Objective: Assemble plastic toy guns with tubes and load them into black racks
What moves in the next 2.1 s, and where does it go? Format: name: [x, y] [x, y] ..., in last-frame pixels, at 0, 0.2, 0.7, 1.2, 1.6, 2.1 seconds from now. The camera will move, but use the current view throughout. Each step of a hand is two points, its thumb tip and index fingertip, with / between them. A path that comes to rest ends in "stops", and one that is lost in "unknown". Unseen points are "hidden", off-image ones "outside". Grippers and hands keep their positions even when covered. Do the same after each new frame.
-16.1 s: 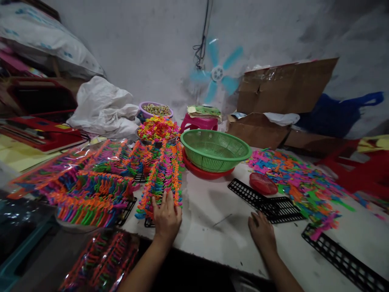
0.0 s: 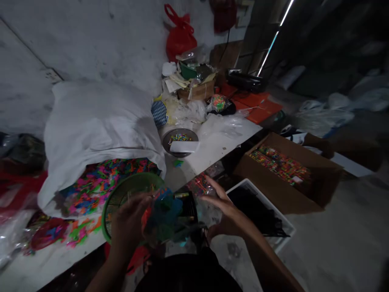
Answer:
clear bag of colorful plastic toy parts: [169, 216] [164, 214] [143, 203] [141, 197] [157, 192] [166, 192]
left hand: [152, 199]/[152, 197] [144, 196]/[143, 195] [105, 184]/[99, 187] [99, 178]/[94, 175] [115, 175]/[108, 173] [121, 173]/[114, 170]
right hand: [208, 241]/[200, 199] [196, 220]/[191, 199] [182, 178]/[183, 170] [180, 169]/[185, 172] [192, 161]/[195, 163] [200, 158]/[203, 160]

